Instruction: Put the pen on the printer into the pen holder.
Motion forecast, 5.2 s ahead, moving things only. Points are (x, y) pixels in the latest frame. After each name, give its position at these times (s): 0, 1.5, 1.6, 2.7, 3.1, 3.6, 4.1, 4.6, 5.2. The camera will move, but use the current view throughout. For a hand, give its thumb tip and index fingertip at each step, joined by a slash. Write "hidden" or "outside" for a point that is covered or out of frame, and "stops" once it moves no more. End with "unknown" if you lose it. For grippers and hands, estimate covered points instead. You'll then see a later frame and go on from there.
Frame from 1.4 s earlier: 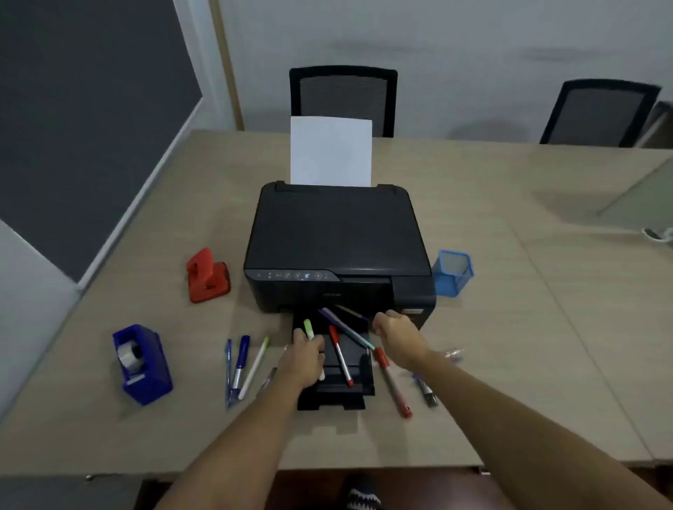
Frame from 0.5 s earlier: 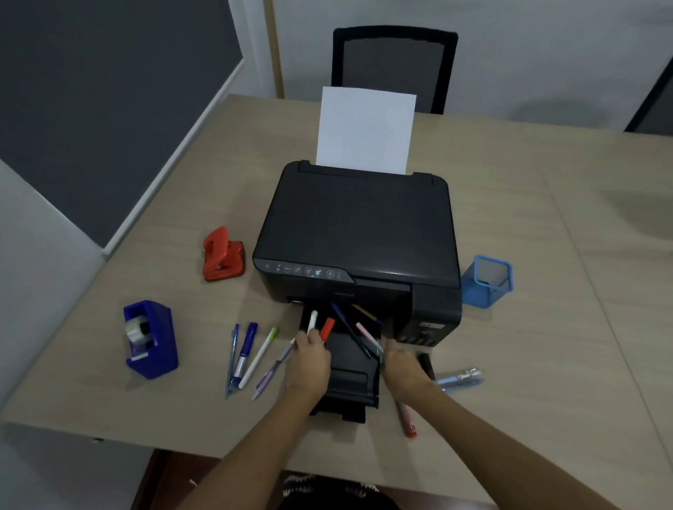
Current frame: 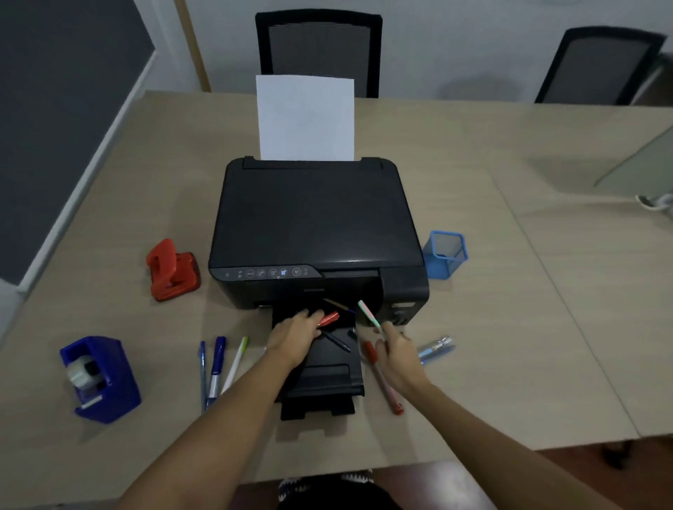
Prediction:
bunch of red, white and blue pens: (320, 324) (446, 212) (443, 215) (436, 246) (436, 246) (436, 246) (436, 246) hidden hidden
bunch of pastel green and brown pens: (372, 320) (515, 228) (504, 226) (454, 245) (454, 245) (454, 245) (454, 245) hidden hidden
red marker: (383, 379) (383, 379) (383, 379) (383, 379) (383, 379) (381, 373) (387, 380) (471, 233) (446, 242)
bunch of clear blue pens: (433, 351) (433, 351) (433, 351) (433, 351) (433, 351) (421, 354) (424, 358) (505, 234) (460, 245)
left hand: (317, 328)/(319, 312) (458, 205)/(464, 213) (455, 207)/(459, 213) (445, 217)/(456, 234) (467, 255)/(476, 257) (394, 390)/(390, 370) (392, 375)/(395, 361) (469, 225)/(476, 204) (446, 237)/(446, 237)
right hand: (381, 339)/(380, 340) (485, 236)/(485, 236) (478, 232)/(476, 232) (468, 223)/(461, 231) (486, 290)/(479, 290) (440, 341)/(425, 332) (446, 352)/(438, 349) (499, 237)/(497, 237) (468, 241)/(465, 243)

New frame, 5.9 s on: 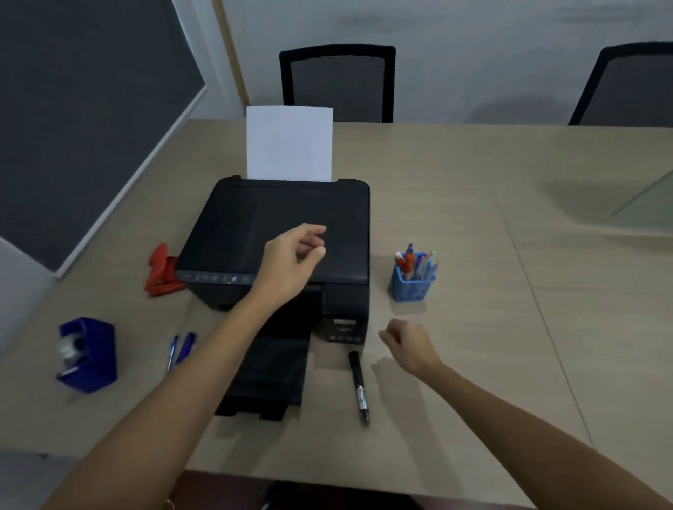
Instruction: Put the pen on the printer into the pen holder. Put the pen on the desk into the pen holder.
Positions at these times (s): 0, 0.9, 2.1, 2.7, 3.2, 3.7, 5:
black marker: (360, 388) (376, 389) (427, 261) (421, 267) stops
blue marker and blue pen bunch: (181, 351) (181, 351) (181, 351) (181, 351) (181, 351) (171, 367) (143, 312)
white highlighter with yellow-green cap: (191, 365) (191, 365) (191, 365) (191, 365) (191, 365) (191, 365) (208, 274)
left hand: (321, 249)/(325, 229) (186, 378)/(196, 375) (399, 263)/(400, 263) (362, 224)/(360, 212) (138, 262)/(142, 255) (155, 362)/(165, 361) (150, 298)/(153, 312)
right hand: (381, 332)/(390, 343) (375, 387)/(384, 388) (431, 255)/(432, 255) (418, 208)/(414, 212) (211, 227)/(215, 230) (189, 335)/(190, 333) (204, 269)/(216, 250)

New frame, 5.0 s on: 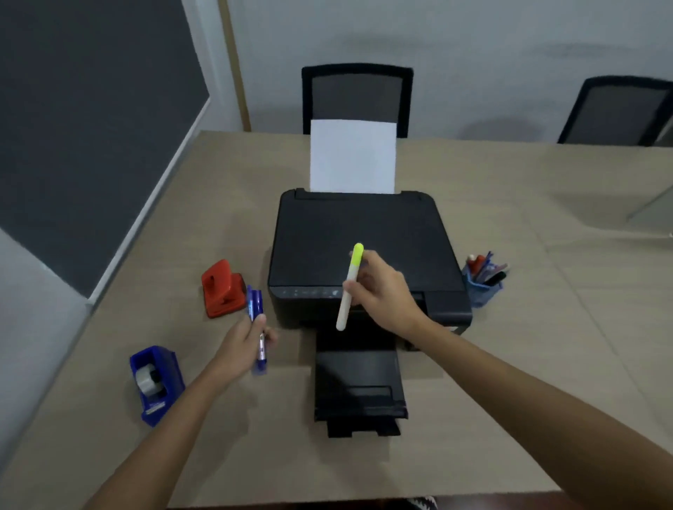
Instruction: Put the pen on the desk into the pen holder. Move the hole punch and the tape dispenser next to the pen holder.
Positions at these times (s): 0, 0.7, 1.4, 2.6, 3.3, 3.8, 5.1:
blue marker and blue pen bunch: (258, 329) (492, 247) (476, 270) (489, 254) stops
white highlighter with yellow-green cap: (350, 286) (549, 246) (501, 266) (495, 242) stops
blue mesh pen holder: (482, 287) (482, 287) (482, 287) (480, 273) (475, 261) stops
left hand: (262, 315)/(269, 329) (500, 239)/(497, 236) (488, 270)/(474, 263) (464, 255)/(480, 256) (474, 235)/(492, 240) (453, 172)/(455, 174) (167, 369)/(151, 377)
right hand: (346, 281)/(350, 261) (559, 240)/(573, 221) (507, 263)/(498, 266) (504, 274)/(494, 267) (509, 255)/(496, 251) (488, 198)/(477, 198) (219, 287)/(229, 281)

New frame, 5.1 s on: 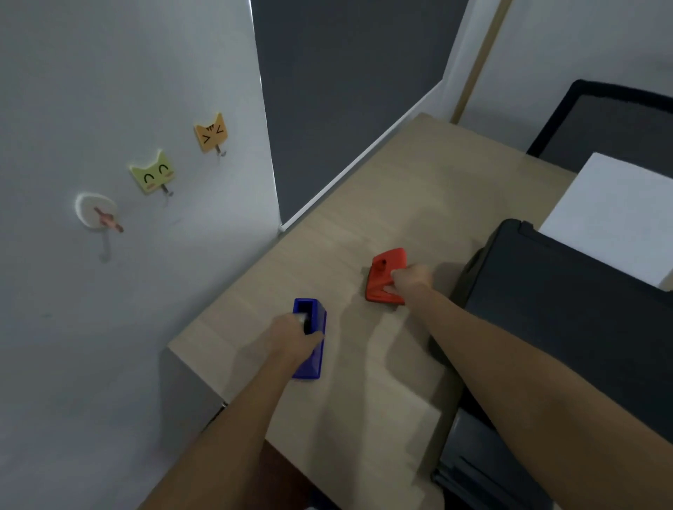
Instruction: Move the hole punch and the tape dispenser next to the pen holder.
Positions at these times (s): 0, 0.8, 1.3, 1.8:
red hole punch: (386, 278) outside outside outside
blue tape dispenser: (308, 338) outside outside outside
left hand: (322, 333)/(308, 332) outside outside outside
right hand: (390, 280)/(397, 278) outside outside outside

